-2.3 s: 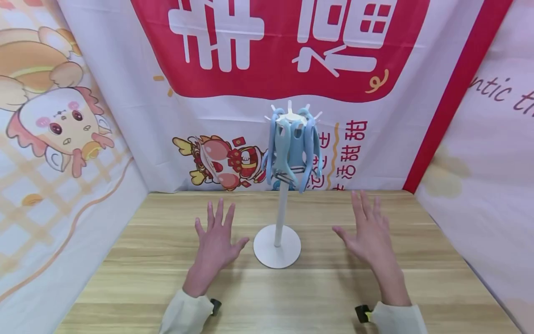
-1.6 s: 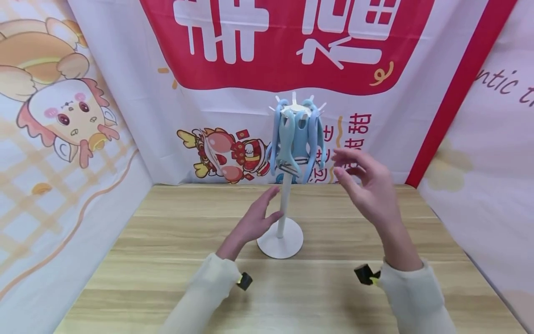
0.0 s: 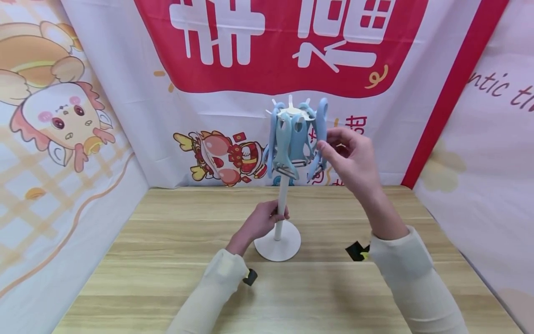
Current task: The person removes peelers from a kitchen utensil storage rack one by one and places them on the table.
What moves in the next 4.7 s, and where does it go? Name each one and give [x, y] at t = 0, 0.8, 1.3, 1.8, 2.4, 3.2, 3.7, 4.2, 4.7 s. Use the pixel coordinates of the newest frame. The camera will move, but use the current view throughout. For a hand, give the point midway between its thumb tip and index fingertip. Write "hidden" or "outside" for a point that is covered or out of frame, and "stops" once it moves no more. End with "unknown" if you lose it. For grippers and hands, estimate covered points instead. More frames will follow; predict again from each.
slim periwinkle-blue peeler: [320, 140] [333, 163] [332, 189] [334, 201] [336, 214] [335, 232] [333, 243] [330, 252] [330, 255]
right hand: [314, 138] [326, 165] [325, 190] [327, 203] [328, 214] [329, 230] [327, 241] [324, 250] [325, 253]

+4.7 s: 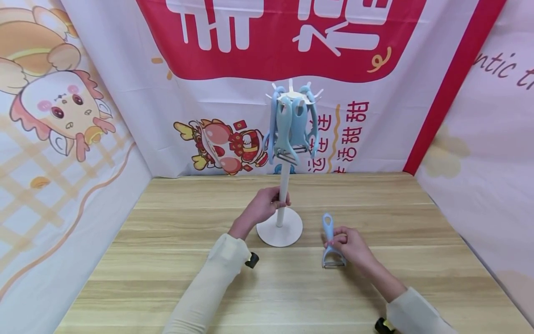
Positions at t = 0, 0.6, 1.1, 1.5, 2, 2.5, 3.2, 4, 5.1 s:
right hand: [326, 239] [325, 242] [324, 242] [322, 234] [319, 205] [322, 172] [305, 133] [296, 132] [303, 125]

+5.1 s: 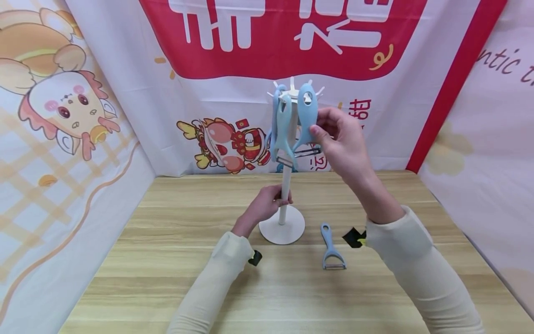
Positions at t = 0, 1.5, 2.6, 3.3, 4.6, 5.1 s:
wide-handled sky-blue peeler: [307, 121] [324, 143] [333, 178] [340, 194] [351, 213] [354, 220]
right hand: [304, 123] [321, 147] [330, 180] [336, 194] [347, 213] [350, 218]

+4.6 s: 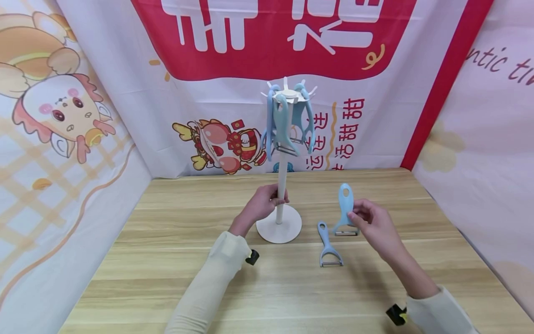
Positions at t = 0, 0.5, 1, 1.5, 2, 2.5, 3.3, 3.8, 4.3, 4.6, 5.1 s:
wide-handled sky-blue peeler: [346, 211] [349, 218] [352, 223] [355, 229] [354, 236] [354, 240] [351, 243] stops
right hand: [343, 211] [345, 216] [348, 222] [351, 227] [349, 234] [351, 238] [350, 237] [347, 224] [334, 201] [328, 193] [320, 175]

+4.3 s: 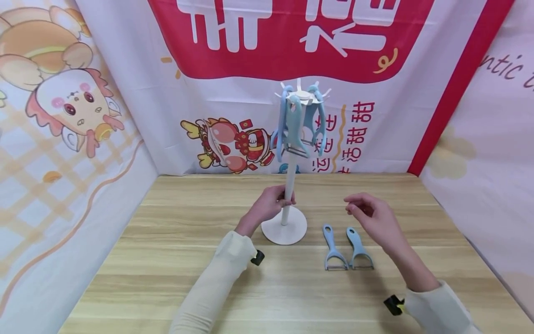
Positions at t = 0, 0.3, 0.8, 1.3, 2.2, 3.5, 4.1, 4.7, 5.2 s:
pale teal peeler: [294, 125] [294, 125] [294, 125] [294, 125] [294, 125] [289, 125] [290, 120] [303, 126] [321, 137]
right hand: [342, 204] [337, 196] [330, 178] [324, 164] [301, 136] [285, 130] [287, 125] [300, 130] [316, 142]

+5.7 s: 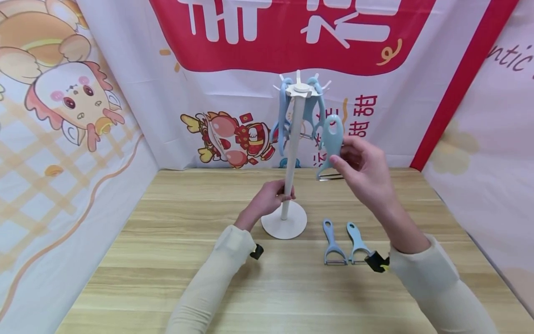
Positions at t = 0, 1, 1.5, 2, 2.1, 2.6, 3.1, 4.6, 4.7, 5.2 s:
pale teal peeler: [332, 148] [356, 186] [369, 203] [377, 216] [379, 219] [380, 234] [378, 242] stops
right hand: [326, 149] [350, 185] [363, 201] [370, 214] [372, 216] [375, 231] [371, 236] [343, 156] [340, 149] [325, 123]

